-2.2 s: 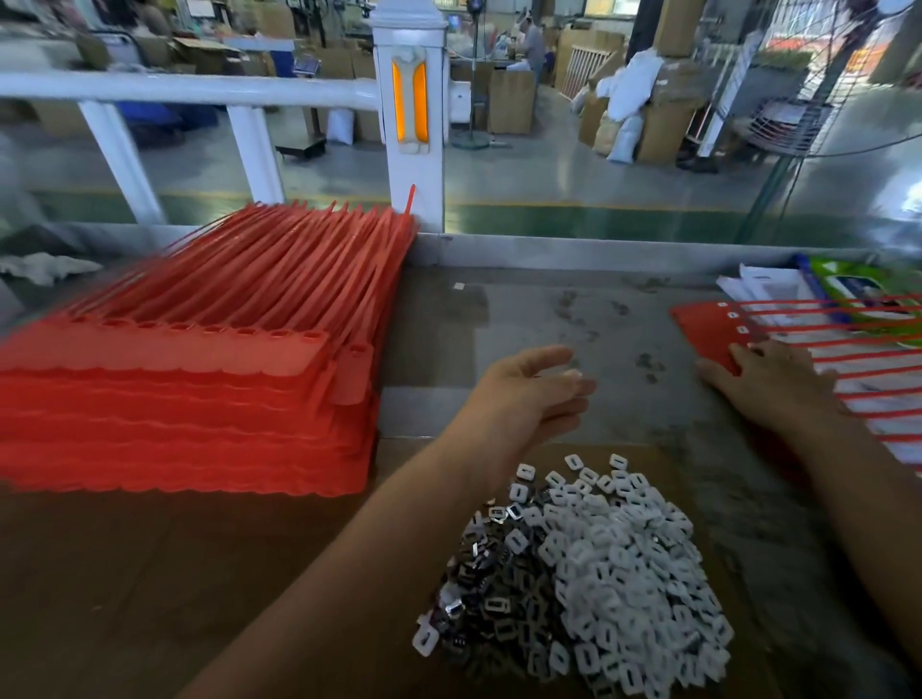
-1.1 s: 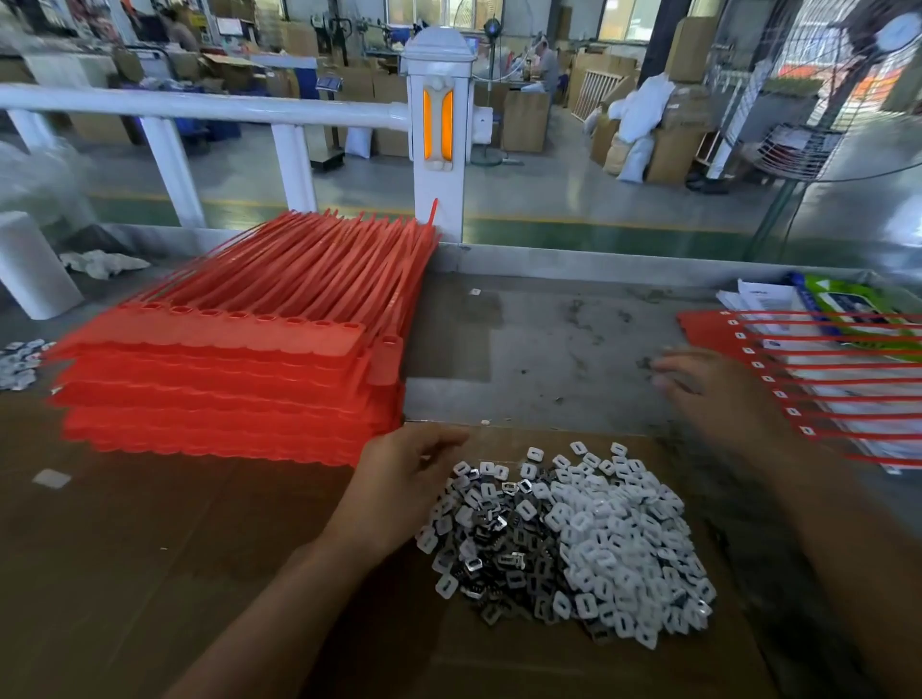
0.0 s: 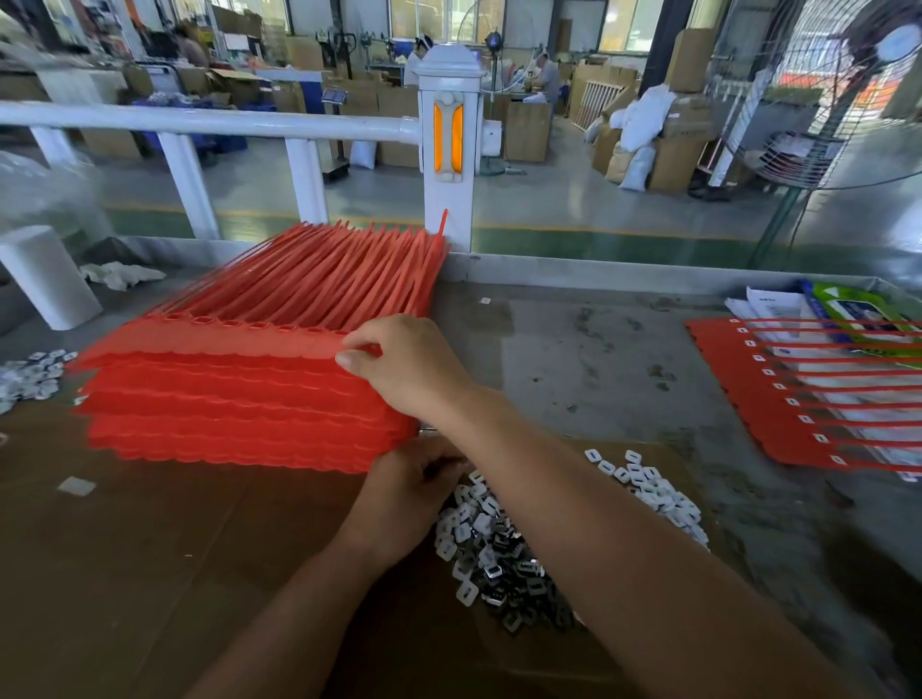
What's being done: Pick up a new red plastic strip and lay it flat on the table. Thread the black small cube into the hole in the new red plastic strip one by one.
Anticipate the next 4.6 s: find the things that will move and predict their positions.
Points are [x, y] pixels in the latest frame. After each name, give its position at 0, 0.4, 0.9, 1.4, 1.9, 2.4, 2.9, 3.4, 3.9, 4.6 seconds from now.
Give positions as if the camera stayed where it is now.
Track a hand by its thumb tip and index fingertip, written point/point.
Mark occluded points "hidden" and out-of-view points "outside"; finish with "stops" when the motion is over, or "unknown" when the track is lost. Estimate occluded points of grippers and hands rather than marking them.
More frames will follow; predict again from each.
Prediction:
red plastic strip of ten ties: [262, 313] [262, 313] [261, 312] [256, 315] [238, 323] [244, 332] [389, 326] [509, 340] [572, 386] [558, 388]
left hand: [465, 460]/[487, 459] [458, 462]/[484, 462] [459, 462]/[488, 465] [455, 464]/[491, 466] [456, 462]/[473, 473] [365, 400]/[376, 418] [299, 375]/[271, 375] [411, 403]/[389, 374] [475, 415]/[463, 349] [454, 439]/[483, 415]
right hand: [336, 348]/[339, 340] [321, 354]/[341, 310] [309, 353]/[349, 340] [284, 328]/[334, 320] [307, 395]/[340, 341] [338, 339]/[331, 298] [518, 392]/[506, 318] [621, 399]/[617, 351] [678, 419]/[688, 380] [654, 420]/[651, 408]

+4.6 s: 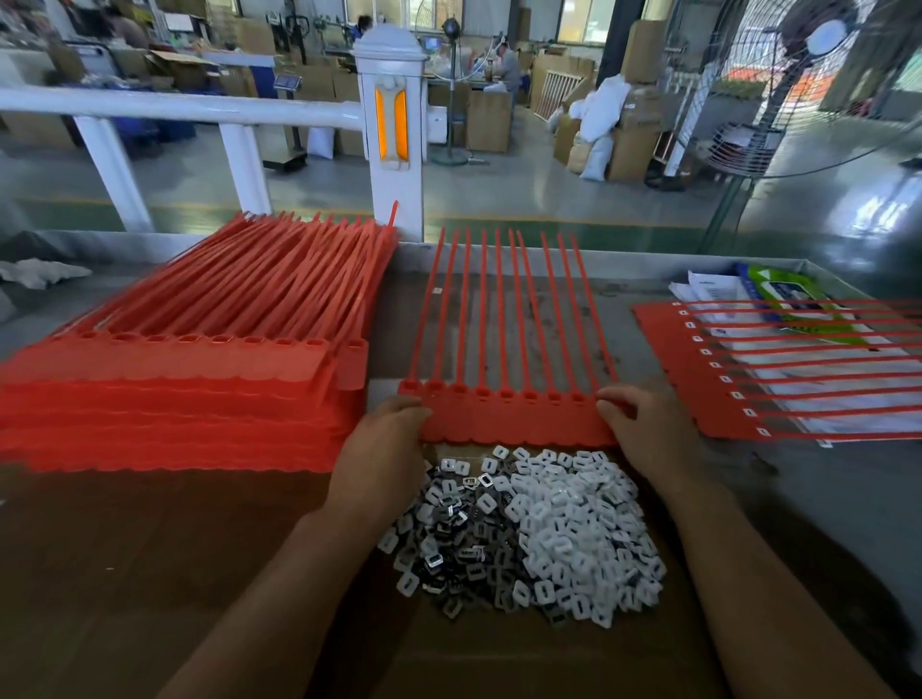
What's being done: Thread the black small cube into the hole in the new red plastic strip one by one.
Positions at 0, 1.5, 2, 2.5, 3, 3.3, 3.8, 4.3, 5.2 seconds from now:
small dark metal clip: hidden hidden hidden hidden hidden [458, 466] [482, 414] [434, 377] [419, 388]
left hand: [403, 428]/[432, 402] [412, 427]/[442, 408] [417, 425]/[445, 410] [421, 424]/[445, 409] [423, 423]/[446, 411] [425, 426]/[446, 414] [429, 439]/[452, 435] stops
right hand: [601, 400]/[598, 388] [442, 480]/[434, 461] [457, 478]/[447, 477] [464, 471]/[457, 471] [453, 489]/[448, 483] [458, 460]/[448, 465] [482, 412]/[474, 405] [448, 365]/[422, 372] [424, 384]/[408, 382]

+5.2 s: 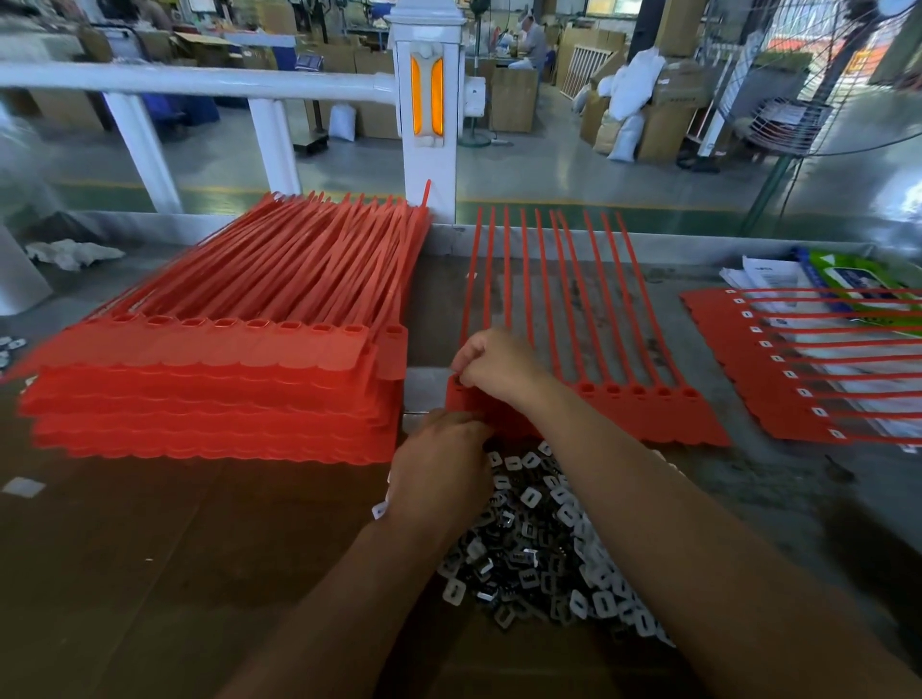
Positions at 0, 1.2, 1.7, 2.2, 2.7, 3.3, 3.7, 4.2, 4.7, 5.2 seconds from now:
left hand: [473, 440]/[496, 422] [474, 437]/[499, 423] [473, 439]/[493, 419] [474, 439]/[497, 419] [471, 440]/[500, 418] [453, 440]/[490, 416] [453, 440]/[490, 415] [455, 439]/[489, 415] [457, 437]/[491, 415] [462, 433]/[492, 412]
right hand: [462, 374]/[445, 372] [468, 380]/[453, 371] [458, 368]/[458, 371] [462, 369]/[458, 366] [465, 368]/[457, 365] [525, 450]/[513, 442] [522, 468]/[511, 458] [525, 450]/[517, 449] [522, 455]/[522, 462] [513, 445]/[529, 464]

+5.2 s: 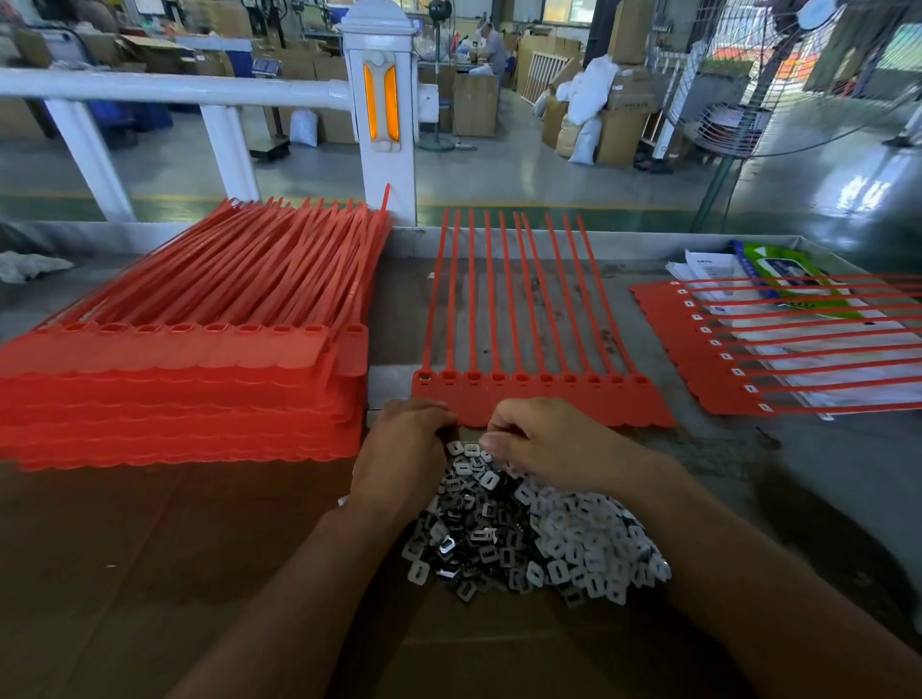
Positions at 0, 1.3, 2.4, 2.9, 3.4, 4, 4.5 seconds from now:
small dark metal clip: hidden [494, 459] [467, 388] [462, 387] [458, 379] [447, 375] [448, 376]
left hand: [425, 426]/[454, 405] [425, 424]/[454, 406] [424, 430]/[453, 419] [426, 429]/[455, 415] [434, 426]/[465, 403] [437, 431]/[469, 400] [439, 429]/[471, 397]
right hand: [472, 432]/[487, 449] [481, 468]/[494, 457] [474, 381]/[467, 374] [462, 378]/[459, 372] [459, 368]/[451, 367] [450, 364]/[455, 369] [447, 366]/[446, 362]

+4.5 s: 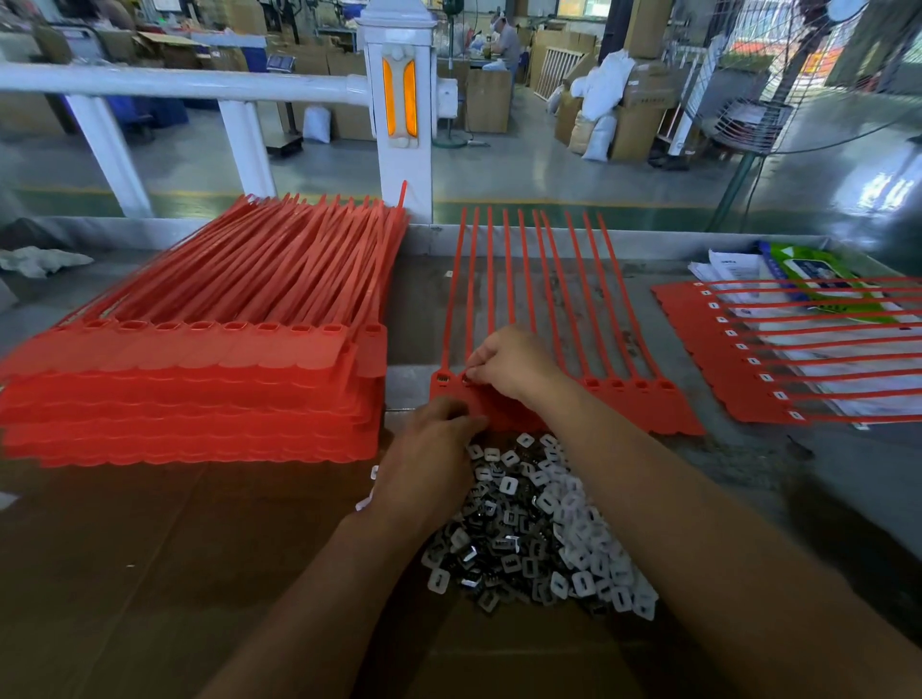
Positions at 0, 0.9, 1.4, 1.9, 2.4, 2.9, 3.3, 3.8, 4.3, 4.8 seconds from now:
small dark metal clip: hidden hidden [509, 446] [519, 416] [507, 370] [489, 377] stops
right hand: [465, 368]/[464, 363] [506, 470]/[486, 457] [502, 448]/[503, 448] [505, 421]/[500, 411] [504, 370]/[496, 361] [493, 366]/[494, 373] [492, 375]/[492, 371] [496, 370]/[487, 369] [496, 474]/[489, 459] [494, 474]/[484, 454]

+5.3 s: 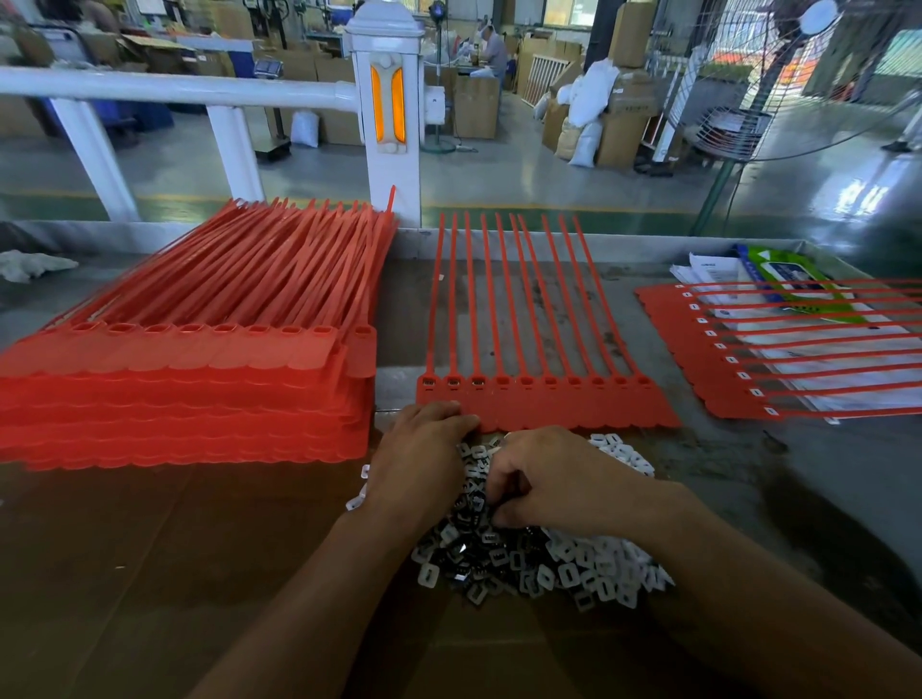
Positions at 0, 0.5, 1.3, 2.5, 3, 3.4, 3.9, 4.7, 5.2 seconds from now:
small dark metal clip: [491, 512] [516, 405] [501, 378] stops
small dark metal clip: hidden hidden hidden hidden hidden hidden [491, 505] [504, 466] [530, 389]
right hand: [478, 517]/[474, 503] [511, 404]/[511, 404] [500, 369]/[495, 378] [496, 377]/[494, 371] [491, 405]/[491, 401] [489, 513]/[460, 473] [483, 505]/[472, 497] [505, 467]/[481, 456] [528, 386]/[511, 371]

